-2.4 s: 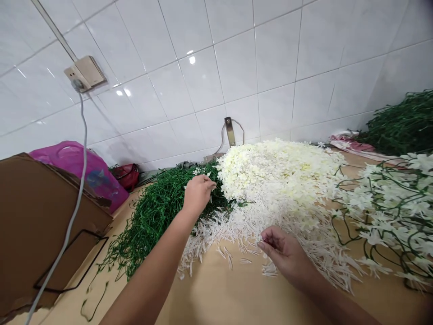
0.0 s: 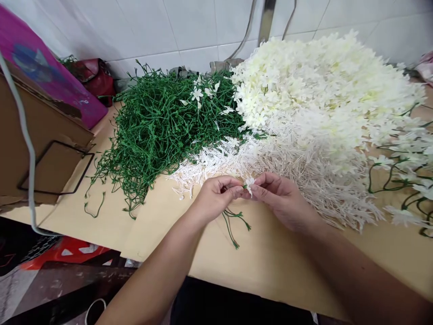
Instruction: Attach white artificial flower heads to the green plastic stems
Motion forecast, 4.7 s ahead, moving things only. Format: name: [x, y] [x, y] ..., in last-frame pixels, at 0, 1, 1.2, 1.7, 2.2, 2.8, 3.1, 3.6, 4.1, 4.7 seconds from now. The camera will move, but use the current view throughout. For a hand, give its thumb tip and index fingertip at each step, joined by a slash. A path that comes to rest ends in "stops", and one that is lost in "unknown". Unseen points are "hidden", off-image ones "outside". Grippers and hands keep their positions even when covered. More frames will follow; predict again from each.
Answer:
branched green plastic stem: [231, 217] [226, 215] [224, 214] [222, 212] [223, 217] [221, 217] [222, 217] [223, 219] [210, 219] [218, 225]
white artificial flower head: [248, 185] [248, 191] [248, 189] [247, 188] [242, 192] [244, 191] [242, 195] [239, 194] [226, 189] hidden
left hand: [249, 189]/[247, 192] [243, 187]/[241, 196] [243, 186]/[240, 196] [242, 185]/[240, 194] [240, 191]/[238, 197] [242, 188]/[243, 201] [243, 191]/[239, 204] [242, 188]/[238, 202] [218, 189]/[221, 196] [239, 187]/[240, 186]
right hand: [252, 186]/[256, 192] [248, 191]/[252, 197] [249, 190]/[253, 196] [248, 188]/[253, 194] [243, 194]/[250, 197] [244, 191]/[247, 193] [241, 196]/[249, 198] [237, 195]/[246, 197] [288, 177]/[275, 174] [299, 176]/[288, 177]

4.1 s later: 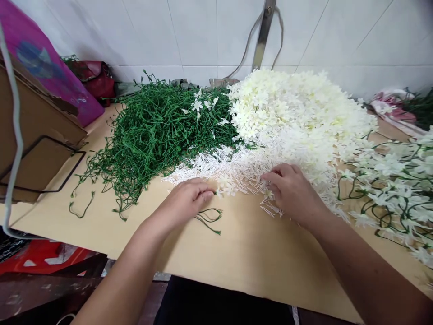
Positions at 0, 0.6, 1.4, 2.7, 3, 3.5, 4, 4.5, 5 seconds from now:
branched green plastic stem: [206, 216] [213, 221] stops
white artificial flower head: [221, 190] hidden hidden [227, 206] stops
white artificial flower head: hidden hidden [239, 179] [239, 175] [240, 178] [243, 179] [244, 179] [248, 181] [248, 181]
left hand: [213, 191]/[214, 197] [232, 190]/[232, 189] [240, 180]/[237, 179] [250, 180]/[243, 173] [247, 184]/[246, 175] [251, 187]/[243, 177] [247, 188]/[249, 177] [248, 181]/[247, 180] [248, 179]/[245, 182]
right hand: [274, 183]/[263, 180] [283, 182]/[274, 182] [272, 180]/[269, 183] [261, 170]/[264, 172] [258, 173]/[259, 175] [249, 181]/[249, 183] [246, 182]/[251, 185] [252, 180]/[254, 183] [245, 183]/[247, 179]

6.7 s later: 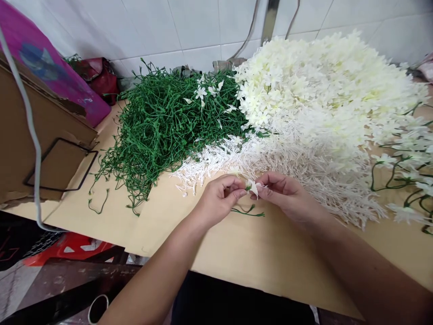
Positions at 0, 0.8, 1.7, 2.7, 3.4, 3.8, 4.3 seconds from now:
branched green plastic stem: [242, 209] [242, 208] [237, 210] [233, 209] [231, 209] [240, 212] [238, 213]
white artificial flower head: [253, 187] [250, 186] [248, 189] [248, 191] [243, 190] [249, 188] [247, 194]
left hand: [245, 191]/[246, 192] [247, 187]/[243, 187] [243, 189]/[240, 192] [244, 187]/[239, 192] [243, 187]/[237, 190] [246, 185]/[243, 195] [245, 189]/[240, 201]
right hand: [254, 187]/[258, 195] [250, 189]/[253, 196] [246, 192]/[248, 200] [247, 192]/[248, 194] [241, 193]/[247, 194] [250, 190]/[253, 191] [247, 196]/[251, 198]

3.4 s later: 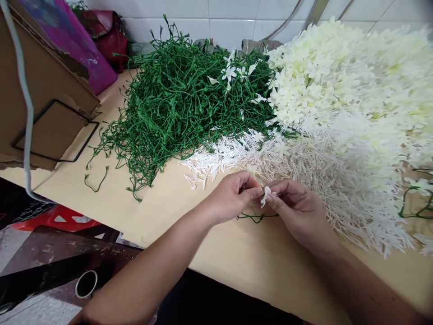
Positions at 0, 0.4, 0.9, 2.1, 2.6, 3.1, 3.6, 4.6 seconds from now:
branched green plastic stem: [253, 215] [265, 221] [259, 221] [260, 221] [260, 222] [259, 221] [259, 225] [268, 228]
white artificial flower head: [266, 195] [274, 193] [270, 199] [274, 197] [271, 203] [269, 201] [272, 197] [274, 196]
left hand: [264, 191]/[258, 194] [269, 189]/[264, 200] [266, 193]/[259, 206] [271, 190]/[265, 206] [267, 194]/[259, 206] [266, 192]/[258, 205] [269, 190]/[261, 206] [265, 194]/[257, 208]
right hand: [264, 197]/[269, 199] [274, 195]/[278, 198] [269, 202]/[274, 205] [276, 200]/[274, 197] [271, 202]/[276, 202] [269, 202]/[272, 200] [272, 200]/[274, 197] [272, 200]/[271, 194]

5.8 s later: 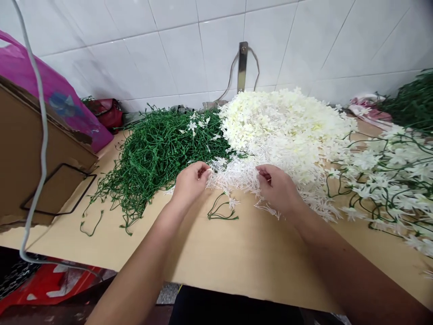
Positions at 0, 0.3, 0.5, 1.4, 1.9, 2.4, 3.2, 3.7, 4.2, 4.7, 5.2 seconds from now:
branched green plastic stem: [219, 210] [219, 210] [219, 210] [219, 210] [219, 210] [219, 210] [230, 209] [227, 201] [228, 202] [224, 203] [222, 205]
white artificial flower head: [208, 172] [224, 176] [233, 179] [241, 185] [240, 186] [240, 185] [245, 185] [242, 192] [236, 195] [233, 195] [232, 203]
left hand: [211, 172]/[211, 173] [226, 174]/[222, 174] [237, 178]/[231, 178] [245, 184]/[242, 184] [246, 185]/[239, 185] [245, 187]/[239, 186] [230, 200]/[230, 201] [229, 205]/[230, 210] [231, 196]/[233, 203] [230, 195]/[229, 204] [232, 197]/[227, 211]
right hand: [259, 177]/[254, 173] [257, 173]/[262, 177] [258, 171]/[261, 173] [250, 183]/[247, 183] [249, 185]/[244, 185] [249, 185]/[245, 186] [244, 187]/[249, 188] [242, 192]/[247, 194] [237, 194]/[241, 196] [233, 195]/[236, 198] [232, 203]/[235, 206]

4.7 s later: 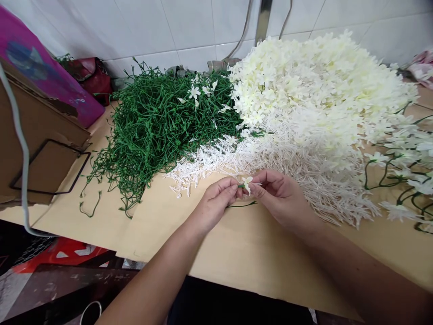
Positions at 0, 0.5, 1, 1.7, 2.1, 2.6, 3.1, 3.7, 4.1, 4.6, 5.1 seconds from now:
branched green plastic stem: [237, 200] [237, 202] [236, 204] [237, 204] [235, 205] [212, 209] [218, 206] stops
white artificial flower head: [246, 184] [245, 194] [245, 196] [247, 190] [242, 192] [216, 183] [223, 187] hidden hidden hidden hidden
white artificial flower head: hidden hidden hidden hidden hidden hidden hidden hidden hidden [286, 189] [284, 175]
thin white plastic stamen: hidden hidden hidden hidden hidden hidden [280, 163] [286, 189] [297, 184] [353, 164] [310, 175]
left hand: [243, 185]/[241, 196] [247, 188]/[237, 204] [248, 189]/[235, 206] [247, 187]/[240, 201] [244, 188]/[237, 203] [202, 189]/[208, 185] [208, 186]/[214, 184] [281, 184]/[286, 186] [297, 189]/[286, 186] [282, 190]/[284, 188] [283, 170]/[282, 171]
right hand: [247, 185]/[250, 188] [245, 196]/[249, 199] [242, 197]/[248, 199] [243, 192]/[248, 193] [243, 194]/[246, 194] [245, 170]/[242, 174] [278, 157]/[280, 159] [288, 193]/[289, 196] [297, 189]/[294, 188] [347, 164]/[349, 165] [308, 175]/[304, 174]

